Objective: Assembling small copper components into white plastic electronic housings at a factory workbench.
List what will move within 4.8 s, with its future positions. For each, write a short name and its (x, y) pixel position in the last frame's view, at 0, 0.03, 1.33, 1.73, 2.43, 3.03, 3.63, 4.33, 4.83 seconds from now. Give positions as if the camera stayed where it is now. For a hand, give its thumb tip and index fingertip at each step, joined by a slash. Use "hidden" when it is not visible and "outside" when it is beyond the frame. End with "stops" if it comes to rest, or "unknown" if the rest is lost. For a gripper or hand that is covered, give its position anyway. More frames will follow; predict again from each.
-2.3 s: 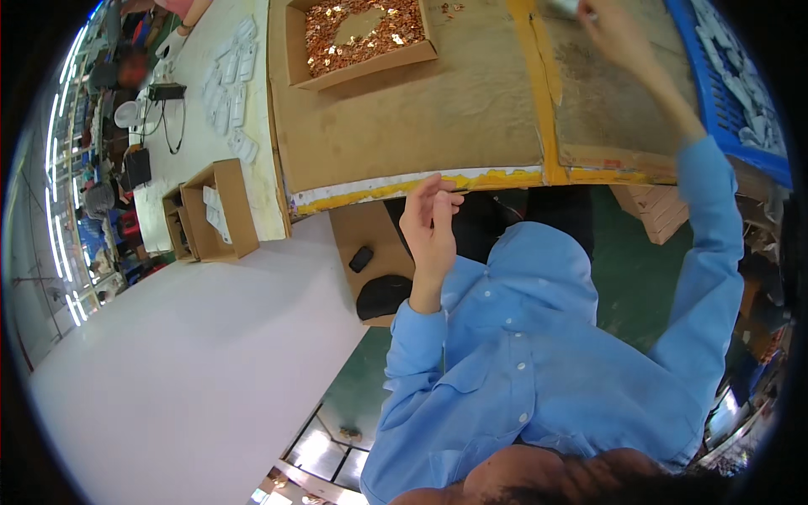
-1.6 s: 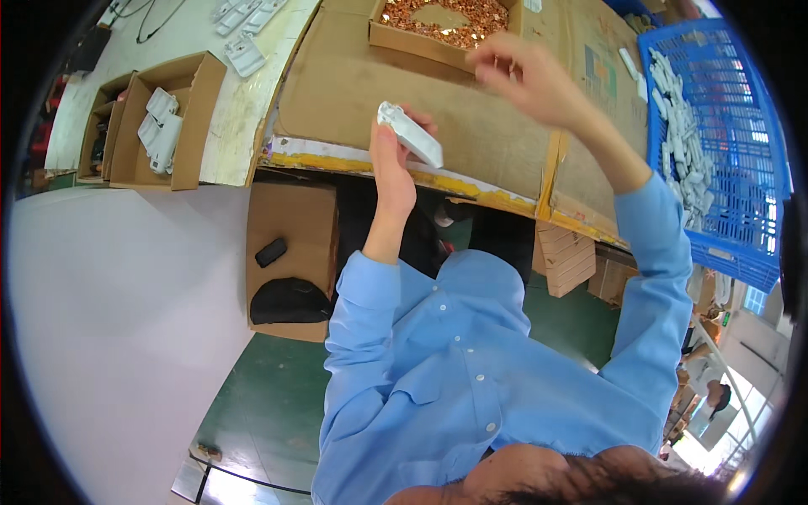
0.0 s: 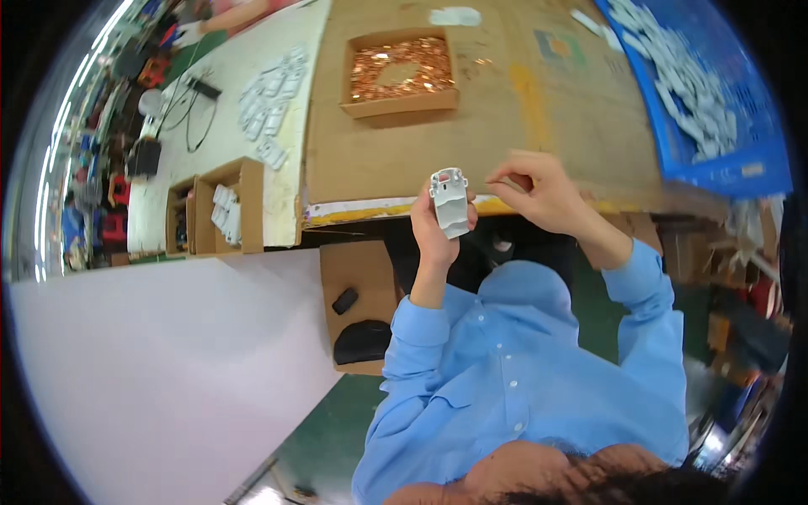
white plastic housing: (449, 202) (457, 206) (509, 247) (512, 250) (509, 255) (510, 251) (365, 187) (288, 114) (294, 109)
left hand: (418, 184)/(452, 176) (426, 190)/(462, 182) (510, 248)/(517, 239) (516, 251)/(523, 245) (516, 252)/(522, 244) (516, 251)/(521, 241) (367, 197)/(358, 193) (308, 130)/(281, 120) (416, 196)/(397, 177)
right hand: (499, 186)/(498, 181) (498, 194)/(497, 190) (519, 248)/(530, 234) (525, 253)/(536, 242) (525, 253)/(536, 240) (527, 248)/(535, 237) (530, 166)/(547, 175) (575, 125)/(572, 129) (603, 43)/(609, 43)

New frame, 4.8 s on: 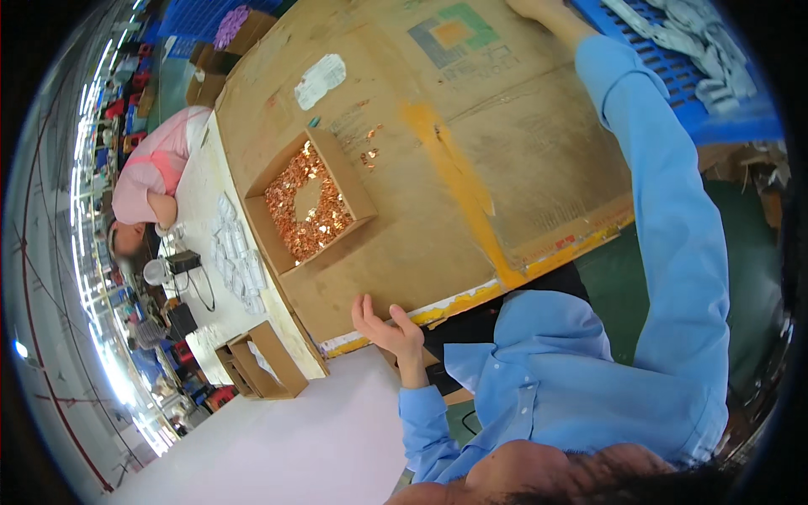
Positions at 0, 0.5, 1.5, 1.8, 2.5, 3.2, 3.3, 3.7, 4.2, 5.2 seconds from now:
white plastic housing: hidden (535, 5) (481, 67) (409, 241) (387, 276) (388, 275) (385, 274) (383, 276) (457, 339) (497, 355)
small copper component: hidden hidden hidden hidden hidden hidden hidden (351, 226) (502, 340) (505, 345)
left hand: (392, 306)/(367, 297) (399, 296)/(368, 289) (399, 267)/(378, 260) (408, 274)/(396, 266) (390, 280)/(380, 279) (392, 280)/(382, 279) (390, 279)/(378, 279) (381, 282)/(377, 278) (466, 347)/(448, 320) (501, 355)/(500, 337)
right hand: outside (529, 19)/(550, 26) (504, 74)/(501, 60) (425, 229)/(415, 217) (317, 177)/(314, 172) (322, 180)/(324, 171) (314, 181)/(316, 168) (354, 224)/(356, 223) (508, 344)/(505, 338) (507, 350)/(512, 345)

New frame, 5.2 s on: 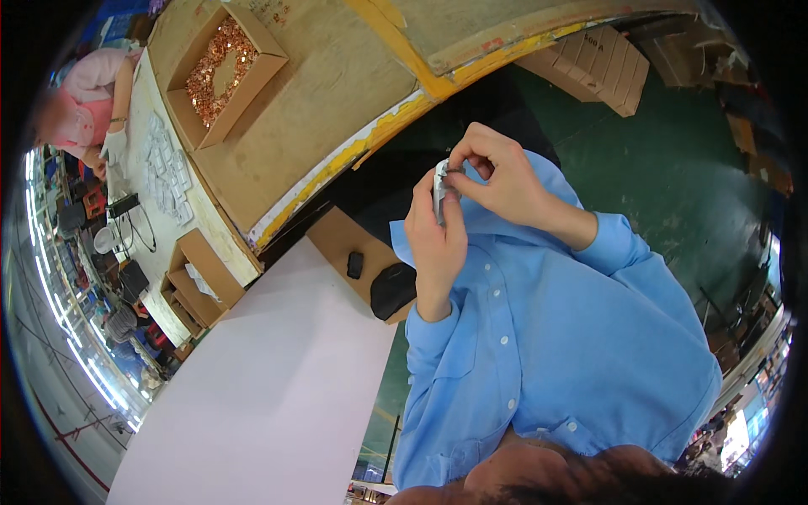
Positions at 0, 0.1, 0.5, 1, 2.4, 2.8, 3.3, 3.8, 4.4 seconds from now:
white plastic housing: (442, 191) (443, 191) (444, 200) (447, 199) (440, 202) (444, 202) (417, 190) (200, 201) hidden
left hand: (448, 192)/(442, 170) (448, 195)/(442, 172) (446, 200)/(447, 183) (447, 195)/(449, 181) (442, 196)/(447, 184) (445, 198)/(449, 185) (420, 191)/(418, 187) (194, 199)/(201, 204) (280, 156)/(247, 156)
right hand: (453, 179)/(458, 170) (451, 178)/(461, 163) (453, 192)/(462, 178) (453, 194)/(466, 184) (451, 197)/(460, 181) (454, 192)/(461, 177) (425, 175)/(425, 159) (405, 43)/(422, 47) (399, 30)/(403, 22)

